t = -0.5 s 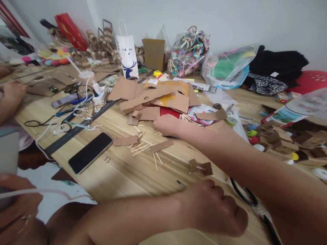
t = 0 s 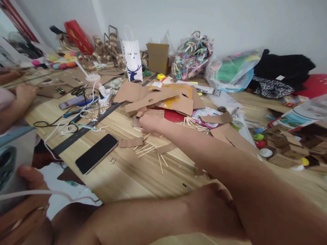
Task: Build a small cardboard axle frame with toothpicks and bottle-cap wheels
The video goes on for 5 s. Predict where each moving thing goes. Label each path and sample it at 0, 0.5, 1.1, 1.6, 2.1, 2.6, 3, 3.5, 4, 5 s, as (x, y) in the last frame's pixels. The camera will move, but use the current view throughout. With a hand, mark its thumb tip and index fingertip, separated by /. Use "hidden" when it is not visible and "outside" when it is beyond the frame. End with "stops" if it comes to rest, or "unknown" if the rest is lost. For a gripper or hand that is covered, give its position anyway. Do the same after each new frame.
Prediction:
long wooden skewer: hidden hidden hidden hidden (182, 126) (196, 137) (213, 145) (261, 192) (304, 188) outside
short wooden toothpick: hidden hidden hidden hidden (176, 123) (188, 132) (192, 136) hidden hidden (223, 163)
left hand: (250, 217)/(235, 211) (232, 205)/(226, 207) (231, 209)/(222, 209) (238, 194)/(223, 196) (184, 122)/(178, 129) (204, 132)/(193, 140) (209, 131)/(199, 140) (278, 192)/(239, 183) (243, 155)/(219, 153) (237, 160)/(231, 161)
right hand: (139, 130)/(140, 125) (148, 129)/(144, 132) (156, 147)/(156, 146) (197, 131)/(190, 127) (186, 136)/(179, 132) (198, 139)/(193, 143) (251, 172)/(243, 174) (257, 196)/(256, 208) (307, 207)/(310, 227) outside

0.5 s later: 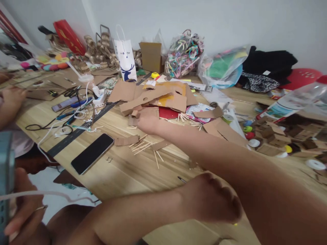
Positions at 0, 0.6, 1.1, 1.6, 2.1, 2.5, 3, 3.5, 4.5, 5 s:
long wooden skewer: hidden hidden hidden (175, 122) (188, 131) (203, 137) (245, 176) (282, 170) outside outside
short wooden toothpick: hidden hidden hidden (170, 119) (181, 127) (184, 130) hidden hidden (213, 153) (230, 167)
left hand: (224, 193)/(219, 195) (224, 197)/(215, 198) (228, 182)/(215, 184) (177, 118)/(171, 125) (196, 126)/(186, 134) (200, 125)/(191, 134) (259, 174)/(228, 170) (229, 144)/(209, 144) (224, 150)/(220, 151) (246, 163)/(230, 162)
right hand: (144, 126)/(140, 130) (152, 144)/(151, 143) (190, 126)/(183, 123) (180, 131)/(173, 128) (191, 133)/(186, 138) (240, 161)/(232, 164) (244, 182)/(244, 192) (286, 187)/(289, 205) (321, 204)/(320, 206) outside

